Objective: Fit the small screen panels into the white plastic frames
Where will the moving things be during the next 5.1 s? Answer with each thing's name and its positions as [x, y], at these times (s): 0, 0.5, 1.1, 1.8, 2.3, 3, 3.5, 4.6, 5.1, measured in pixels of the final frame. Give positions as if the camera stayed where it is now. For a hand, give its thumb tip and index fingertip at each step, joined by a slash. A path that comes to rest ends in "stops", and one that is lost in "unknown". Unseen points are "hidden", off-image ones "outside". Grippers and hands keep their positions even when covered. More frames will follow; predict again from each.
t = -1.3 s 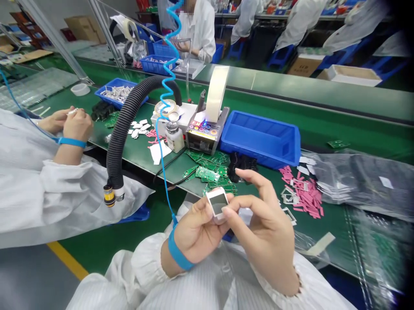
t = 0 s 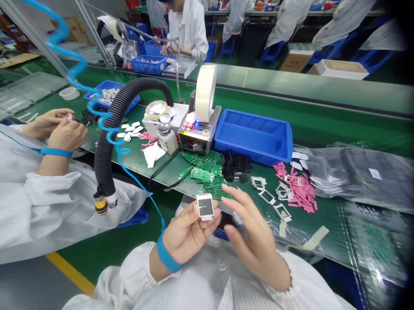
white-framed screen module: [205, 207] [217, 210] [218, 209] [222, 222] [212, 218] [184, 199] hidden hidden hidden
green circuit board: [202, 174] [202, 174] [202, 174] [202, 174] [202, 174] [202, 174] [210, 220] [225, 183] hidden
left hand: [203, 206]/[207, 198] [213, 209]/[218, 199] [214, 207]/[220, 202] [219, 217]/[226, 222] [207, 220]/[222, 209] [180, 196]/[189, 192] [201, 206]/[217, 224] [230, 194]/[228, 179] unknown
right hand: [225, 225]/[218, 202] [228, 202]/[229, 207] [226, 199]/[226, 207] [220, 222]/[211, 203] [221, 220]/[215, 227] [205, 176]/[202, 166] [221, 220]/[212, 195] [238, 188]/[232, 182] unknown

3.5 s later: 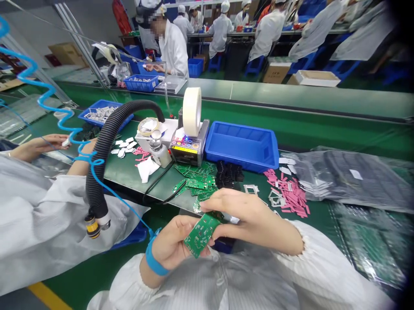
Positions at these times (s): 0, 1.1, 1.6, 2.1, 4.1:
green circuit board: [201, 235] [216, 194] hidden hidden [338, 135]
left hand: [191, 221]/[208, 239] [218, 207]/[217, 191] unknown
right hand: [210, 234]/[200, 210] [227, 199]/[221, 193] unknown

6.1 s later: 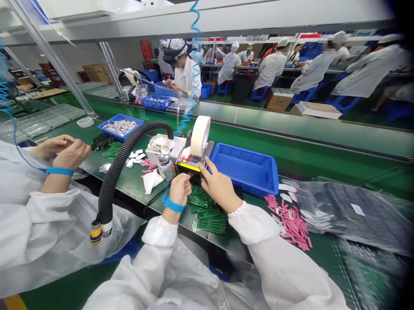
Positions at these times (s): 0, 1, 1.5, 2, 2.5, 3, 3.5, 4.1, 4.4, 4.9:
white plastic frame: hidden hidden hidden hidden hidden [261, 226] [226, 248] [170, 246] [113, 235] [114, 235]
small dark screen panel: hidden hidden hidden hidden hidden hidden hidden [249, 212] [148, 231] [134, 225]
left hand: [189, 172]/[192, 175] [249, 273]/[255, 273] outside [249, 284]/[252, 291] [207, 229]/[208, 234] [230, 230]/[232, 236] [222, 234]/[230, 238] [167, 239]/[170, 231] [113, 237]/[114, 224] [109, 234]/[111, 228]
right hand: [205, 179]/[199, 165] [241, 283]/[232, 264] outside/[293, 309] unknown

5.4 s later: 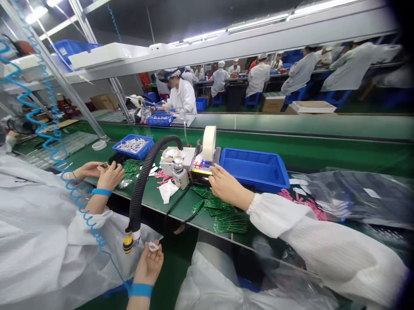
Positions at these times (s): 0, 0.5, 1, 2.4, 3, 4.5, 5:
white plastic frame: [154, 247] [226, 269] [269, 262] [241, 231] [249, 245] [263, 258] [261, 256]
small dark screen panel: [188, 239] [234, 249] [274, 243] [253, 225] [261, 231] [262, 237] [260, 234]
left hand: [150, 240]/[154, 242] [218, 264]/[233, 262] [265, 258]/[277, 257] [231, 217]/[247, 228] [236, 226]/[258, 243] [270, 282]/[274, 261] [268, 276]/[273, 257]
right hand: [210, 190]/[206, 185] [235, 250]/[224, 240] [282, 237]/[280, 236] [262, 239]/[256, 225] [275, 252]/[258, 225] [265, 238]/[267, 238] unknown

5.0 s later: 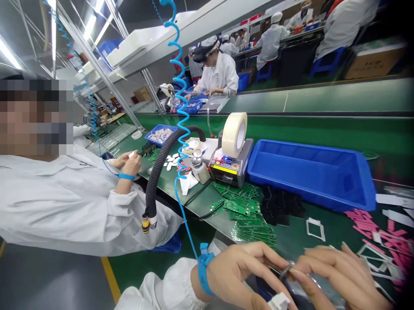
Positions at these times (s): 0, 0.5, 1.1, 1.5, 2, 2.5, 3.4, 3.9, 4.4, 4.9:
white plastic frame: [279, 302] [281, 304] [254, 252] [266, 268] [280, 270] [272, 264] [264, 256] [275, 268] [267, 276] [247, 247]
small dark screen panel: [285, 271] [288, 274] [278, 251] [293, 265] [280, 270] [273, 265] [264, 256] [277, 272] [267, 276] [247, 247]
white backing panel: hidden hidden hidden hidden hidden hidden [399, 215] [360, 221] [315, 229] [263, 237]
left hand: outside/[304, 309] outside [244, 228]/[267, 252] [254, 237]/[286, 271] [266, 252]/[296, 264] [260, 252]/[284, 256] [254, 242]/[272, 246] [272, 273]/[303, 277] [254, 264]/[282, 271] [233, 231]/[256, 244]

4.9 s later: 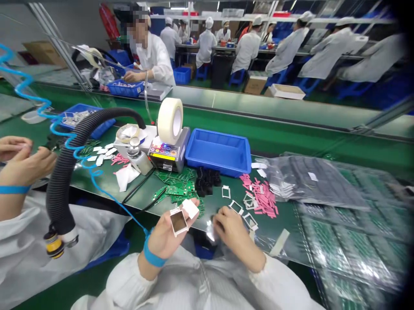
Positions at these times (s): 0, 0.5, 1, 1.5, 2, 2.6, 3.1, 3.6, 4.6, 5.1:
white plastic frame: [179, 221] [200, 234] [203, 220] [204, 224] [198, 226] [190, 223] [188, 229] [130, 220] [152, 219] [170, 222]
small dark screen panel: [179, 221] [199, 234] hidden hidden hidden hidden hidden [130, 221] [152, 219] [170, 222]
white backing panel: [190, 208] [212, 220] [205, 217] [203, 219] [197, 223] [189, 222] [187, 229] hidden hidden hidden
pink connector strip: hidden hidden hidden [248, 187] [224, 208] [194, 232] [193, 229] hidden hidden hidden
left hand: [167, 212]/[186, 215] [191, 226]/[210, 228] [199, 220]/[206, 209] [196, 213]/[207, 215] [189, 216]/[203, 216] [186, 217]/[197, 217] [181, 235]/[179, 216] [123, 224]/[123, 214] [149, 218]/[152, 212] [168, 222]/[172, 210]
right hand: [213, 219]/[215, 226] [219, 215]/[212, 217] [210, 223]/[202, 220] [249, 187]/[249, 190] [229, 201]/[226, 206] [199, 228]/[197, 234] [191, 232]/[188, 225] [164, 183]/[164, 184] [146, 239]/[149, 247] [178, 217]/[178, 226]

